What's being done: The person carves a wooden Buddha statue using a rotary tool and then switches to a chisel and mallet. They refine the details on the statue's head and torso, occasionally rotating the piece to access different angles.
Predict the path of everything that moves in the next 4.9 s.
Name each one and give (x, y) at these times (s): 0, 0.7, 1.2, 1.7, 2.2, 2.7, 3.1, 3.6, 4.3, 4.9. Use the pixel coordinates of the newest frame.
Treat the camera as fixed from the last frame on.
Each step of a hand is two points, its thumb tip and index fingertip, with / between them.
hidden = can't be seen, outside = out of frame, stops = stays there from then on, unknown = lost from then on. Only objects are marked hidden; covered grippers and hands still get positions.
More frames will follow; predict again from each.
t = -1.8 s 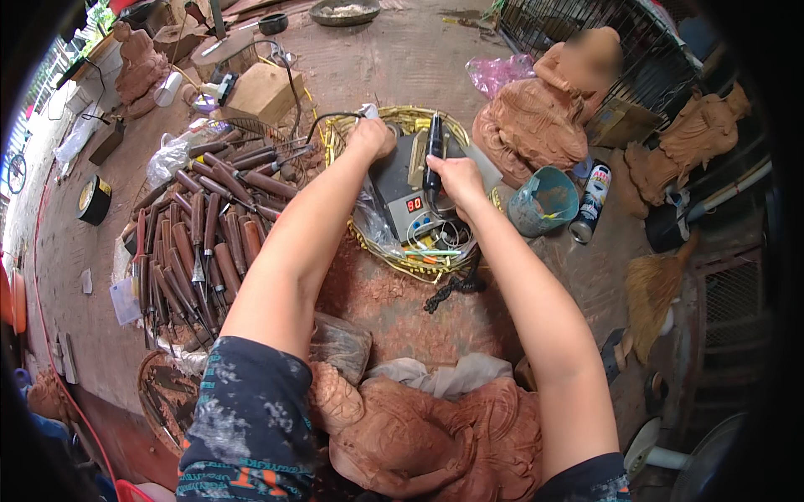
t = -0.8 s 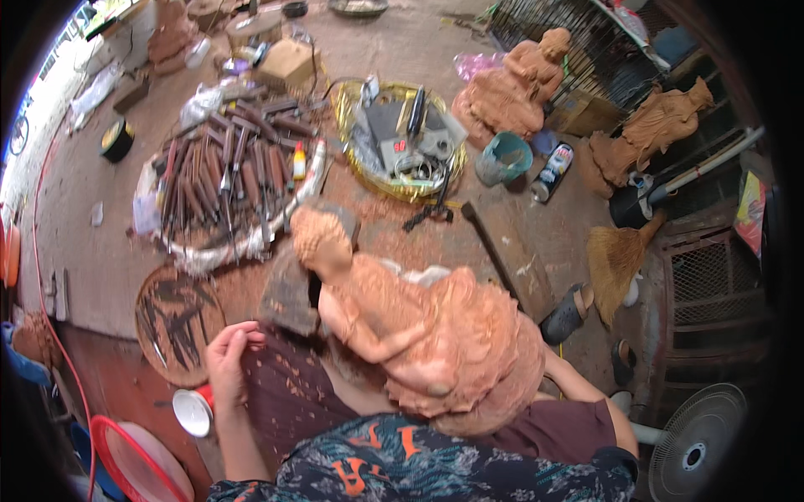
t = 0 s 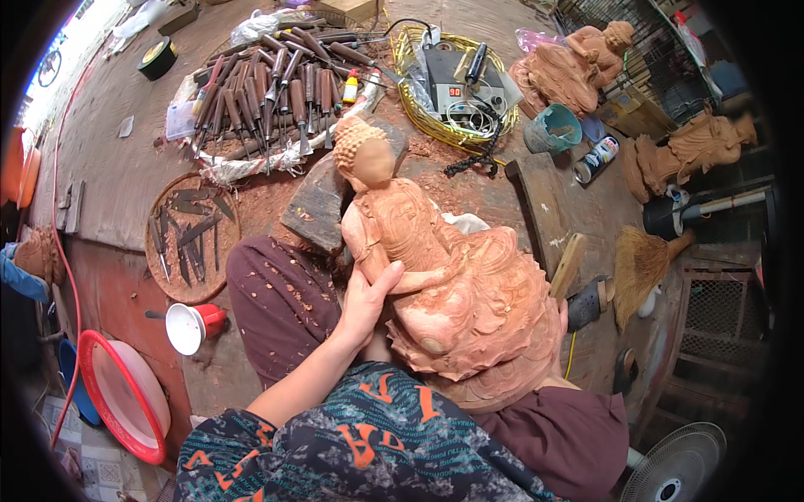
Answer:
carved wooden seated Buddha statue: (446, 274) (437, 283) (443, 281) (437, 275) (457, 279) (438, 286) (429, 270) (425, 257) (425, 247) (420, 252)
flat wooden mallet with holes: (567, 270) (546, 292) (577, 280) (570, 283) (576, 307) (568, 302) (552, 275) (591, 270) (576, 279) (589, 277)
weathered wooden support block: (329, 195) (329, 195) (329, 195) (329, 195) (329, 195) (371, 219) (376, 212) (379, 210) (379, 210) (390, 185)
left hand: (396, 264)/(383, 243) (381, 273)/(380, 253) (384, 271)/(386, 249) (379, 281)/(377, 263) (340, 221)/(313, 150) (341, 195)/(344, 198) (334, 216)/(336, 207) (303, 186)/(312, 182) (307, 140)/(320, 143) (369, 179)/(371, 160)
right hand: (545, 301)/(532, 292) (536, 298)/(528, 295) (556, 302)/(566, 285) (549, 321)/(568, 301) (546, 351)/(564, 323) (538, 348)/(559, 318) (534, 328)/(561, 296) (562, 307)/(581, 293) (544, 315)/(558, 305) (552, 315)/(564, 307)

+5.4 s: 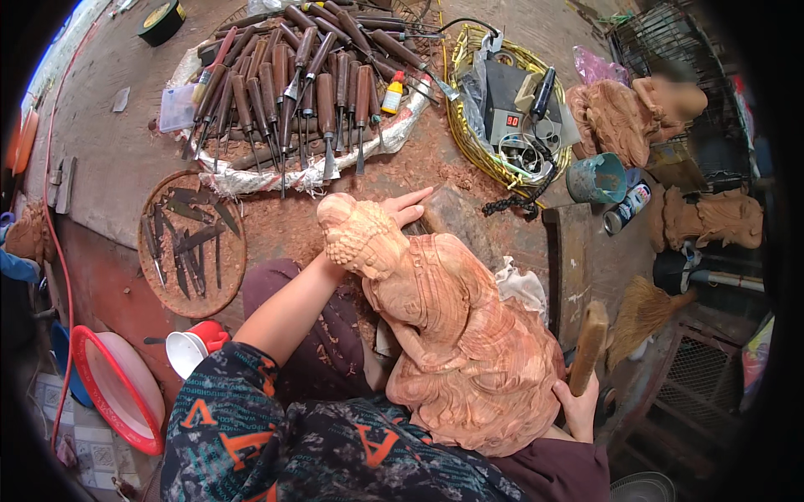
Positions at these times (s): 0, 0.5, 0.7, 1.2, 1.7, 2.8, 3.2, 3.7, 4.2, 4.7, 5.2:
flat wooden mallet with holes: (587, 351) (615, 337) (615, 330) (499, 398) (499, 385) (494, 382) (490, 388) (594, 347) (566, 448) (549, 459) (539, 433)
flat chisel with brown handle: hidden hidden hidden hidden hidden hidden (209, 92) (292, 155) (461, 335) (459, 338) (463, 312)
left hand: (419, 210)/(428, 191) (326, 183)/(341, 181) (280, 132)/(289, 131) (260, 102)/(260, 106) (286, 138)/(278, 135) (246, 128)/(242, 132) (199, 121)/(200, 111) (327, 273)/(345, 127) (499, 404)/(496, 394) (499, 420)/(492, 394) (509, 379)/(498, 354)
right hand: (554, 383)/(570, 370) (575, 372)/(598, 356) (575, 378)/(600, 353) (520, 400)/(541, 372) (523, 394)/(538, 369) (522, 393)/(535, 365) (519, 397)/(531, 369) (554, 369)/(593, 337) (555, 387)/(594, 378) (548, 401)/(573, 403) (563, 370)/(580, 381)

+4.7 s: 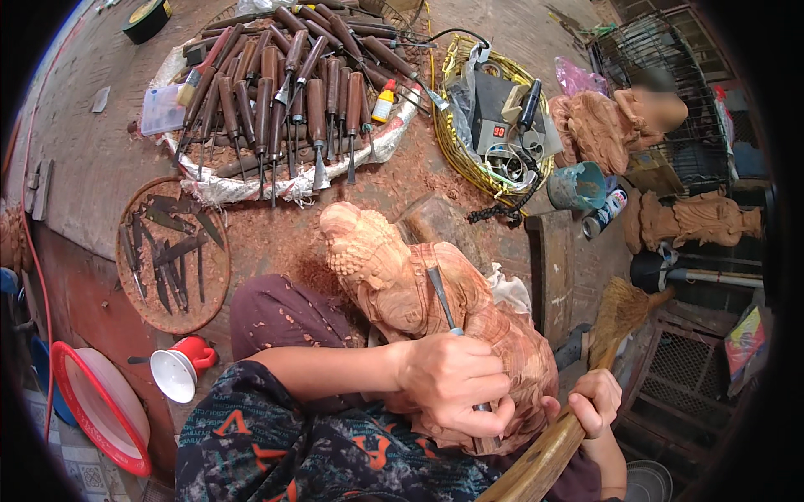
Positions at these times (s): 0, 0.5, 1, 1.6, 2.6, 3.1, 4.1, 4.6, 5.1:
flat wooden mallet with holes: (553, 452) (541, 429) (506, 425) (486, 434) (547, 445) (543, 435) (547, 437) (550, 435) (555, 440)
flat chisel with brown handle: (460, 345) (463, 320) (416, 179) (388, 198) (454, 341) (452, 322) (453, 332) stops
left hand: (504, 420)/(496, 397) (511, 381)/(499, 358) (466, 194)/(452, 179) (426, 232)/(407, 205) (493, 404)/(479, 378) (491, 393)/(474, 362) (498, 410)/(479, 373) (482, 382)/(466, 374) (485, 401)/(466, 364)
right hand: (545, 399)/(572, 398) (557, 369)/(575, 377) (521, 390)/(532, 374) (497, 423)/(498, 403) (549, 385)/(575, 383) (566, 368)/(574, 383) (571, 373)/(585, 384) (584, 366)/(590, 379) (579, 365)/(587, 378)

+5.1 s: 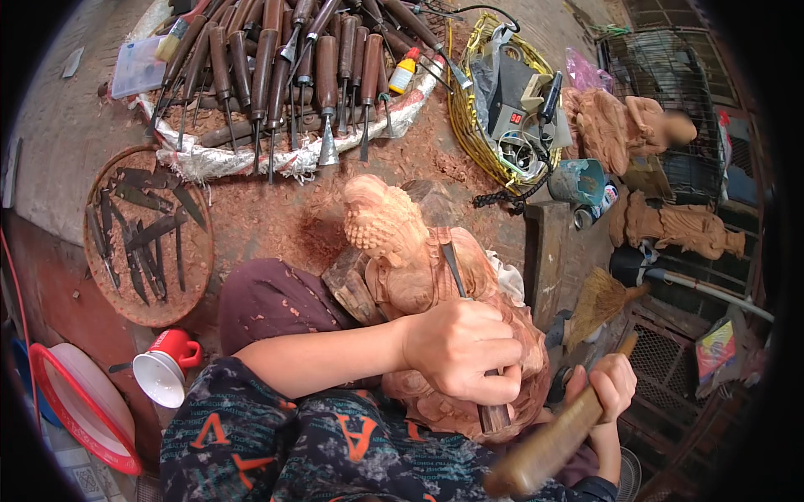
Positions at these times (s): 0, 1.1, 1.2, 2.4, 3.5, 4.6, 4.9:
flat wooden mallet with holes: (559, 433) (556, 416) (557, 416) (573, 417) (595, 431) (561, 439) (581, 445)
flat chisel with brown handle: (474, 333) (482, 320) (481, 320) (483, 319) (466, 312) (464, 327) (471, 330)
left hand: (509, 404)/(494, 368) (510, 392)/(506, 358) (504, 386)/(508, 354) (504, 390)/(507, 360) (487, 384)/(488, 344) (486, 386)/(487, 365) (496, 405)/(488, 367)
right hand: (582, 365)/(591, 379) (581, 361)/(599, 366) (581, 358)/(596, 362) (590, 355)/(601, 363) (578, 356)/(595, 361) (574, 356)/(584, 369) (585, 370)/(601, 389)

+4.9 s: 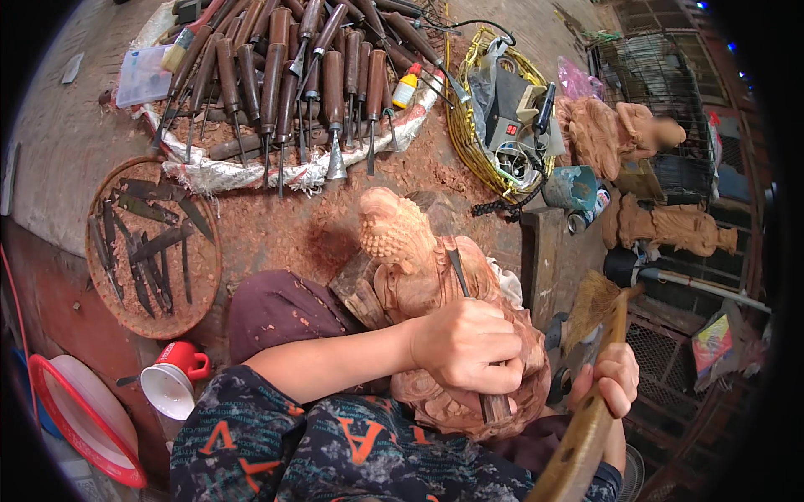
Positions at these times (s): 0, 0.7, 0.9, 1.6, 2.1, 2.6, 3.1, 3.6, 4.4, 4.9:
flat wooden mallet with holes: (584, 433) (578, 427) (555, 395) (530, 370) (530, 371) (523, 437) (516, 357) (513, 426) (516, 418) (516, 408)
flat chisel with brown handle: (476, 333) (477, 323) (474, 322) (455, 309) (455, 308) (455, 309) (435, 280) (455, 318) (454, 316) (454, 308)
left hand: (504, 400)/(494, 366) (514, 391)/(500, 354) (512, 390)/(499, 347) (482, 370)/(475, 325) (469, 343)/(466, 309) (466, 352)/(467, 311) (467, 281)/(462, 267) (477, 353)/(473, 329) (473, 344)/(472, 325) (471, 334)/(472, 314)
right hand: (583, 364)/(600, 380) (579, 352)/(595, 364) (582, 341)/(592, 350) (568, 350)/(578, 344) (549, 356)/(560, 349) (529, 403)/(541, 399) (541, 352)/(551, 340) (531, 397)/(540, 392) (540, 367)/(546, 365) (541, 363)/(546, 362)

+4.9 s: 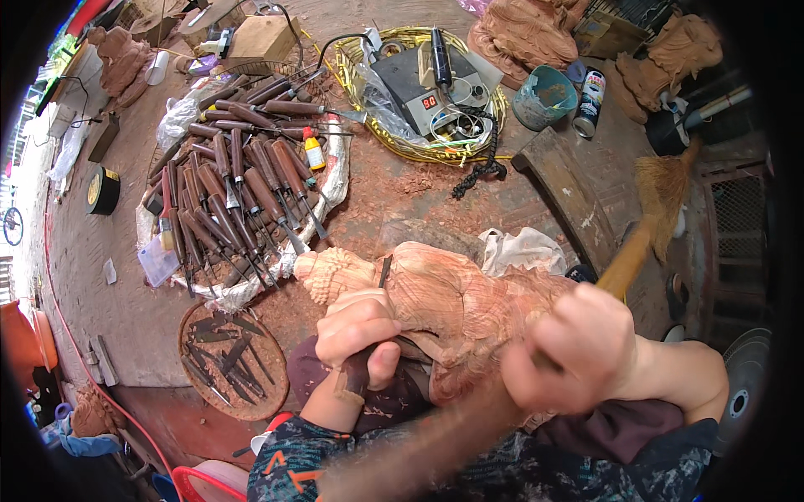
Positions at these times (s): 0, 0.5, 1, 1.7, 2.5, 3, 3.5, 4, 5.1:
carved wooden seated Buddha statue: (462, 309) (462, 309) (462, 309) (462, 309) (473, 318) (463, 318) (461, 322) (460, 323) (443, 310)
flat wooden mallet with holes: (490, 408) (479, 410) (473, 386) (483, 434) (567, 275) (577, 258) (584, 256) (592, 259) (607, 388)
flat chisel with brown handle: (366, 331) (349, 335) (353, 330) (353, 333) (292, 381) (268, 336) (269, 328) (404, 365) (458, 329)
left hand: (395, 347)/(399, 327) (369, 360)/(374, 328) (376, 333)/(383, 313) (384, 326)/(388, 317) (264, 432)/(271, 351) (216, 364)/(241, 292) (230, 350)/(262, 282) (457, 416)/(439, 331) (523, 370)/(493, 355)
right hand: (524, 343)/(516, 345) (514, 362)/(505, 361) (516, 355)/(507, 347) (519, 370)/(504, 367) (559, 313)/(577, 269) (559, 309)/(579, 266) (562, 311)/(585, 262) (568, 314)/(592, 262) (580, 345)/(602, 328)

